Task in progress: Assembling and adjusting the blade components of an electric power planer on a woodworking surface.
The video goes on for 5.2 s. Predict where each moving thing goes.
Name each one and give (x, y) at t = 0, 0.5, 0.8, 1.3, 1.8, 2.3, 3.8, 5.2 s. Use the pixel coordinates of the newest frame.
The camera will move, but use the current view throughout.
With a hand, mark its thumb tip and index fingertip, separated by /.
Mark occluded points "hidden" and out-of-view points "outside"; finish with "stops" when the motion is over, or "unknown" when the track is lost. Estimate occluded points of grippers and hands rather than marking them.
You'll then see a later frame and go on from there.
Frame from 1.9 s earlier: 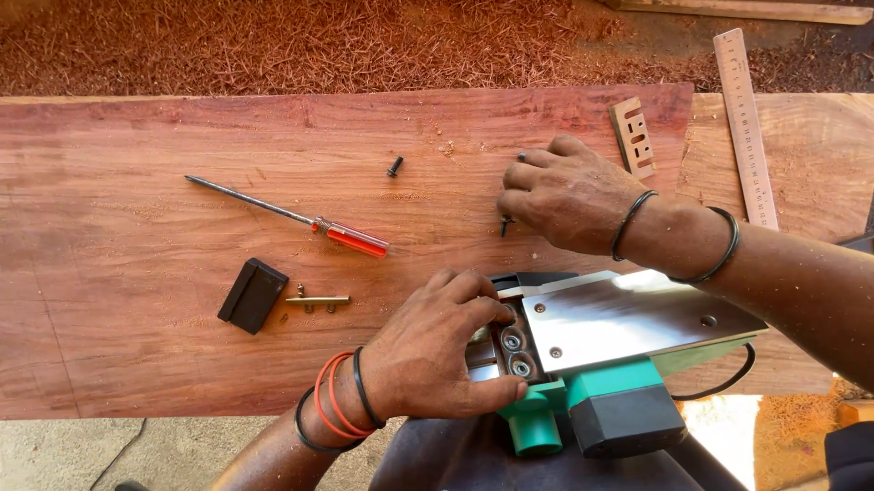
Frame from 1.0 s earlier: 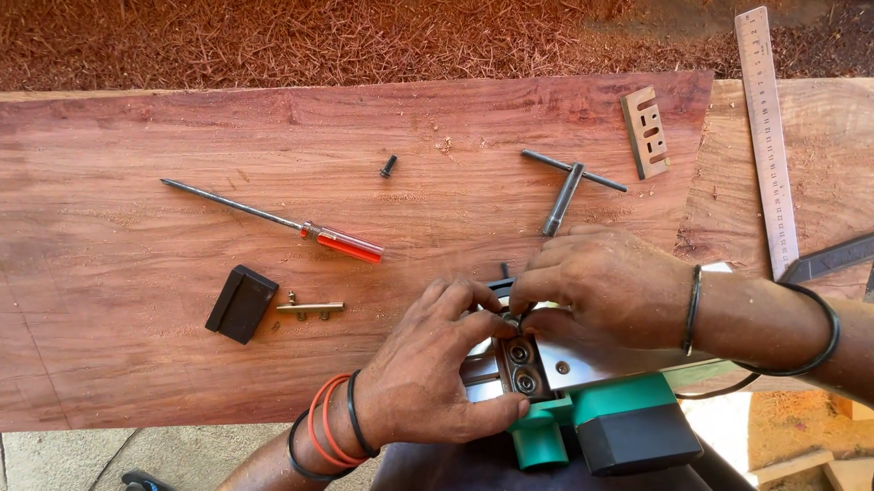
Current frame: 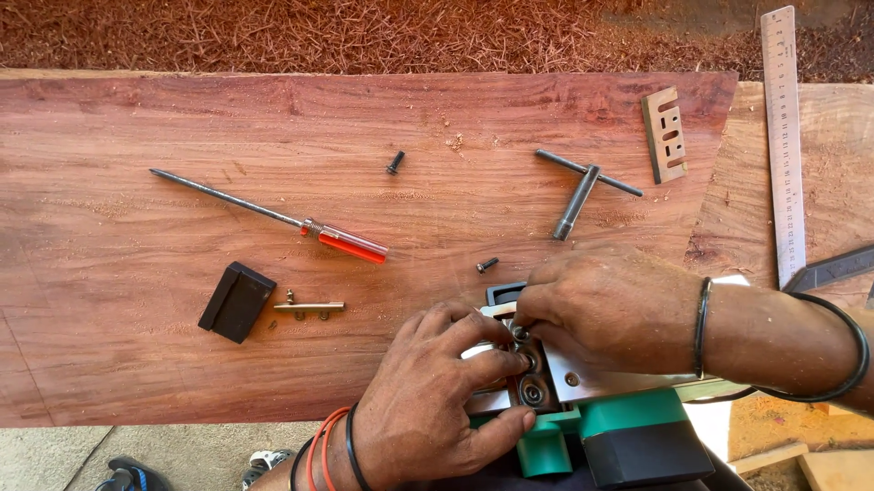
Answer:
left hand: (527, 424)/(523, 372) (528, 424)/(524, 374) (530, 423)/(527, 373) (524, 425)/(524, 381) (523, 427)/(530, 399) stops
right hand: (543, 346)/(527, 331) (546, 338)/(527, 322) (538, 342)/(532, 328) (533, 344)/(520, 332) (532, 330)/(524, 317) (527, 341)/(525, 323) stops

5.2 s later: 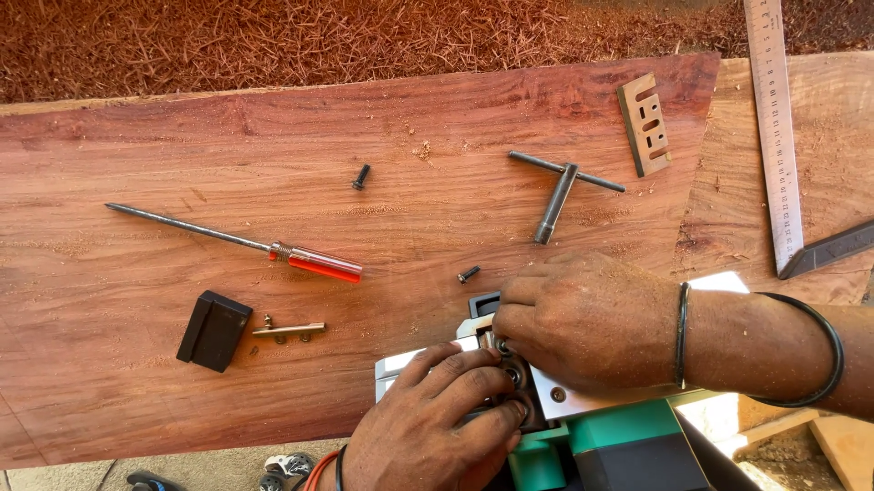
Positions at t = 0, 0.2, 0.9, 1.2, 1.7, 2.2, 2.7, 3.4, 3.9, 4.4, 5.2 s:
right hand: (523, 357)/(518, 346) (520, 352)/(513, 334) (522, 357)/(518, 340) (512, 359)/(513, 334) (512, 358)/(504, 342) (513, 363)/(507, 340) (512, 359)/(512, 332) (508, 356)/(513, 340) (510, 354)/(514, 333) (510, 351)/(517, 331) (508, 347)/(520, 328)

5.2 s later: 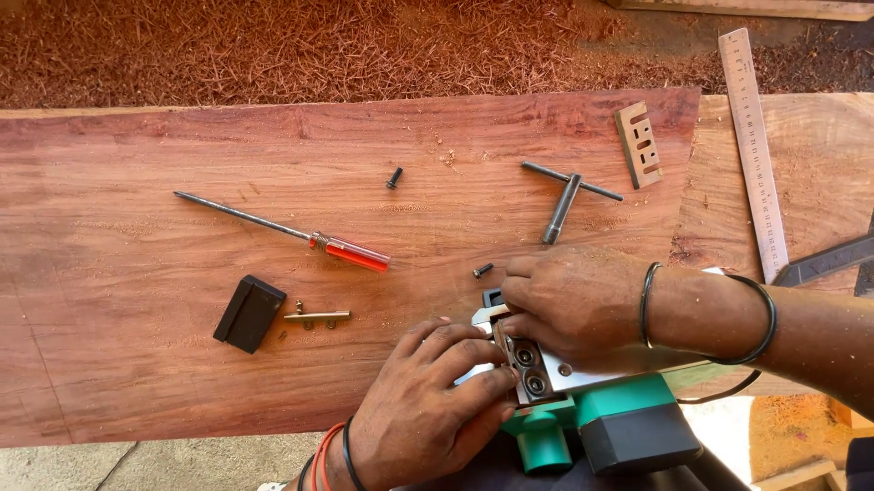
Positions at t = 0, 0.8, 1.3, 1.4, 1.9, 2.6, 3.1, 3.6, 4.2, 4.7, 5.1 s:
left hand: (509, 415)/(514, 381) (535, 425)/(537, 394) (532, 410)/(523, 396) (530, 409)/(524, 395) (526, 416)/(530, 391) (523, 415)/(527, 392) stops
right hand: (513, 329)/(524, 314) (511, 335)/(521, 321) (512, 330)/(525, 317) (519, 336)/(522, 319) (517, 334)/(512, 315) (508, 331)/(507, 311) (507, 333)/(512, 319) stops

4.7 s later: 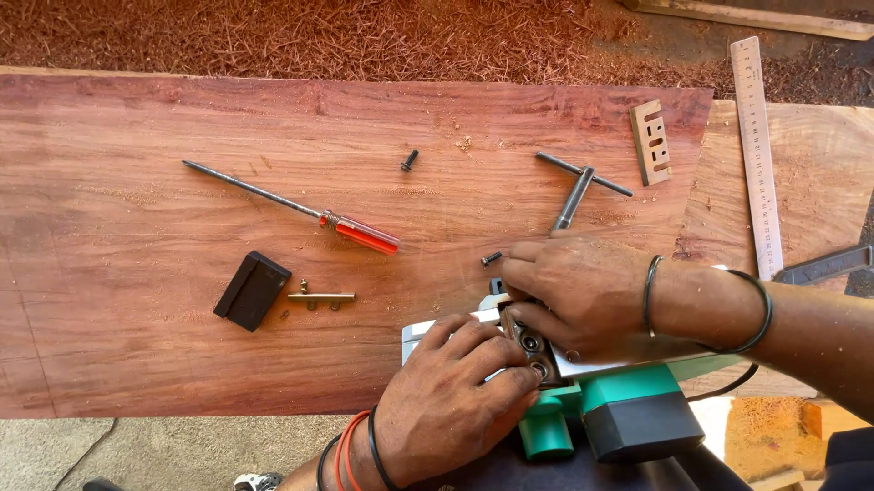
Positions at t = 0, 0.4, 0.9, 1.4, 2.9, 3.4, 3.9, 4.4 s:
short black bolt: (492, 258) (492, 258) (492, 258) (492, 258) (495, 260) (539, 368) (544, 364) (567, 344)
right hand: (517, 314)/(523, 301) (528, 314)/(526, 302) (526, 317)/(528, 303) (524, 320)/(528, 306) (504, 274)/(500, 259) (561, 368)/(545, 365) (560, 366)/(548, 360) (572, 356)/(567, 337)

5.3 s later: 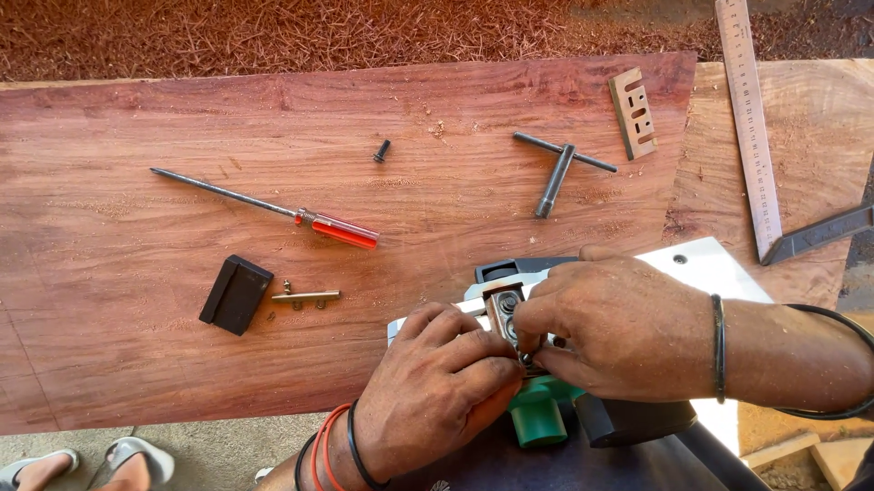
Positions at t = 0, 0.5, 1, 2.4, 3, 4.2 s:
left hand: (515, 393)/(515, 374) (518, 393)/(520, 367) (525, 383)/(520, 342) (517, 382)/(512, 340) stops

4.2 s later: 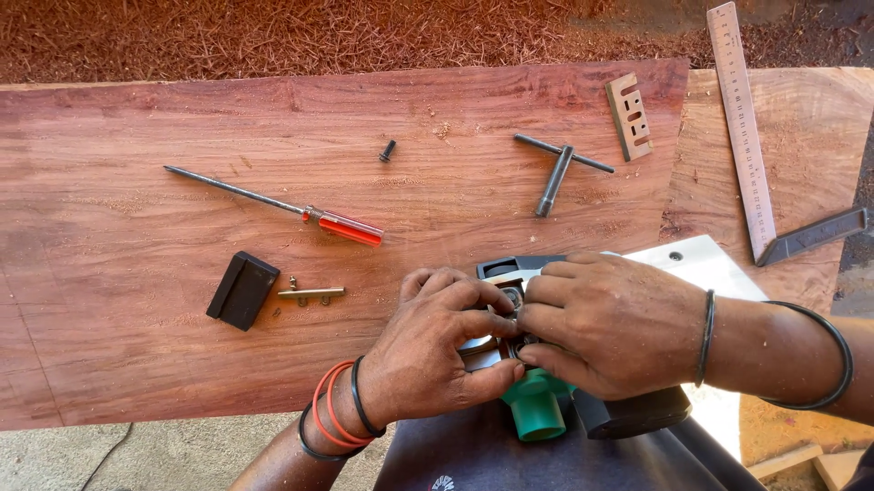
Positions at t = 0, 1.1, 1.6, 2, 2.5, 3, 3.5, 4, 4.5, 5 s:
green electric power planer: (586, 340) (589, 348) (592, 350) (595, 356) (608, 369) (611, 369) (611, 369) (609, 368) (612, 365) (610, 361)
left hand: (514, 376)/(509, 339) (514, 380)/(508, 341) (516, 382)/(511, 338) (532, 385)/(519, 330) (542, 380)/(531, 361) (538, 368)/(518, 348) (530, 372)/(525, 346) (528, 357)/(530, 337) (541, 363)/(524, 346) (539, 362)/(524, 342)
right hand: (532, 368)/(538, 339) (529, 361)/(528, 334) (533, 364)/(527, 336) (551, 375)/(541, 309) (705, 327)/(710, 286) (701, 318)/(709, 286) (695, 317)/(704, 287) (694, 315)/(701, 285) (697, 309)/(705, 279) (697, 299)/(704, 273)

